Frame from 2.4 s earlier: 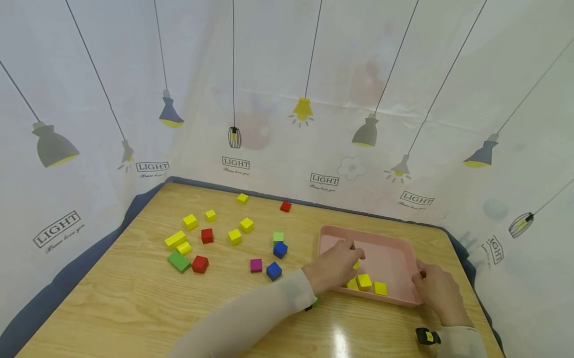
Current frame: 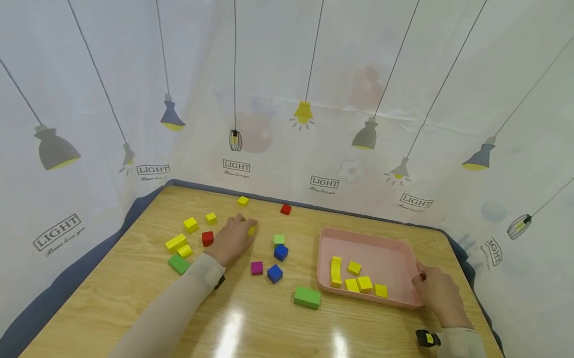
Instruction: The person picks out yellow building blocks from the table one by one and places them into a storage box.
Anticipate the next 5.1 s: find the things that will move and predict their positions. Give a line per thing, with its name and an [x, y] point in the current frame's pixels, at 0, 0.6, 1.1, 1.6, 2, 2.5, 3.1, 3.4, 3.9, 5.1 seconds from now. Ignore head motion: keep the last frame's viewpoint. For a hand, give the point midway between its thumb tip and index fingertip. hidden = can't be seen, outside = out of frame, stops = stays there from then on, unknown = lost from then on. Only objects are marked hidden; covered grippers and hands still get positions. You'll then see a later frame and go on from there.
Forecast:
yellow cube block: [252, 230] [251, 230] [256, 225] [271, 226] [292, 227] [314, 233] [333, 244] [334, 248] [327, 245] [327, 245]
left hand: [258, 226] [255, 227] [261, 224] [277, 225] [296, 225] [317, 231] [335, 240] [336, 245] [329, 239] [269, 233]

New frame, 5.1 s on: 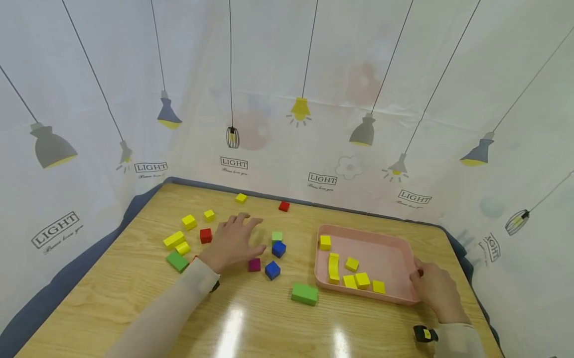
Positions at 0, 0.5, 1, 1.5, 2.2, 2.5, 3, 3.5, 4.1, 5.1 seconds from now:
yellow cube block: [233, 236] [233, 236] [236, 235] [237, 236] [243, 235] [253, 235] [276, 235] [307, 239] [327, 256] [326, 264]
left hand: [266, 230] [251, 232] [244, 233] [244, 234] [252, 234] [260, 234] [282, 234] [310, 237] [328, 254] [304, 250]

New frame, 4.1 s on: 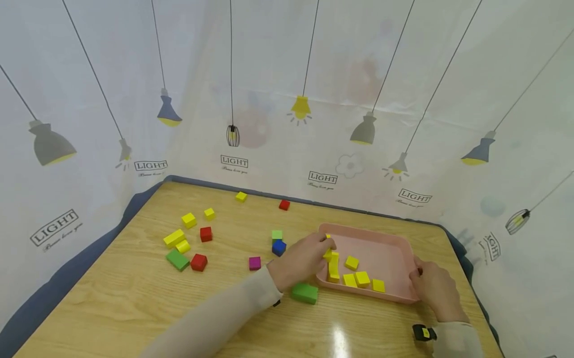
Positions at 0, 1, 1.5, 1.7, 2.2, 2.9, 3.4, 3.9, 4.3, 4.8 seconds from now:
small yellow block: [183, 247] [183, 247] [183, 247] [183, 247] [183, 246] [183, 244] [184, 245] [187, 245] [189, 242] [207, 235]
left hand: [328, 253] [304, 249] [261, 238] [249, 236] [214, 234] [195, 241] [196, 244] [197, 245] [199, 240] [219, 233]

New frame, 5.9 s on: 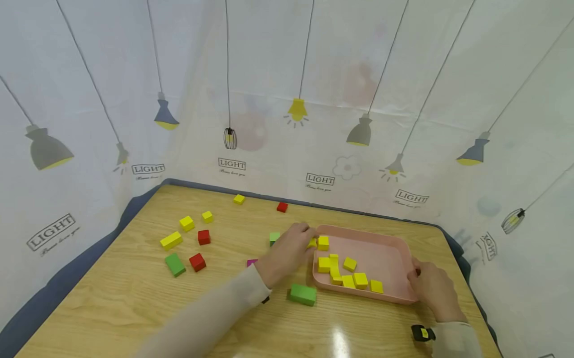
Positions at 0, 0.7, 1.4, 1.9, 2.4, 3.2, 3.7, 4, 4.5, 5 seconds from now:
small yellow block: [312, 243] [349, 247] stops
small yellow block: [207, 216] [207, 216] [207, 216] [207, 216] [207, 216] [212, 217] [211, 218] [214, 219] [218, 219] [229, 218]
left hand: [316, 241] [348, 245] [348, 243] [317, 229] [272, 220] [220, 214] [218, 216] [218, 217] [223, 216] [236, 218]

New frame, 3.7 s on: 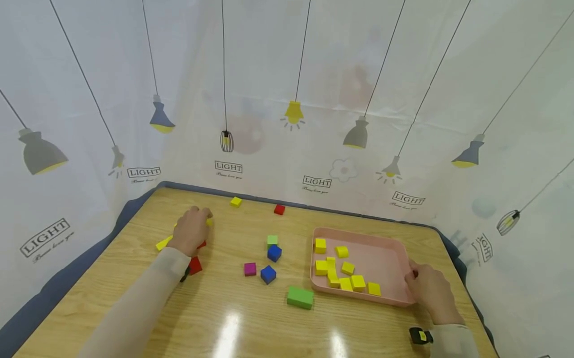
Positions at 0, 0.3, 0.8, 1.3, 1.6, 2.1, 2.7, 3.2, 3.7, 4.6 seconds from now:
small yellow block: [208, 221] [211, 222] [215, 221] [225, 221] [238, 225] [259, 236] [291, 256] [316, 270] [325, 278] [323, 278]
left hand: [215, 219] [215, 219] [220, 219] [233, 221] [245, 225] [265, 236] [297, 257] [320, 270] [327, 275] [314, 268]

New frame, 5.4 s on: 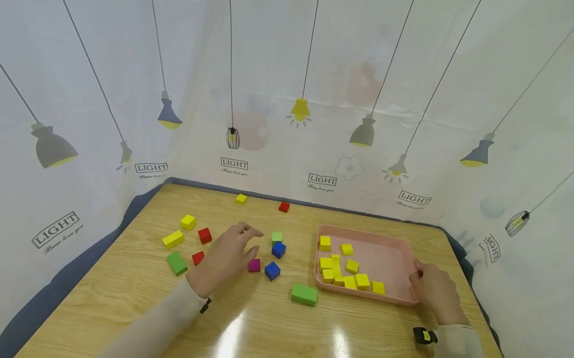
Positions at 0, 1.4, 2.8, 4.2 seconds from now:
long yellow block: [173, 239] [176, 237] [180, 235] [255, 235]
left hand: [262, 240] [187, 234] [190, 233] [261, 233]

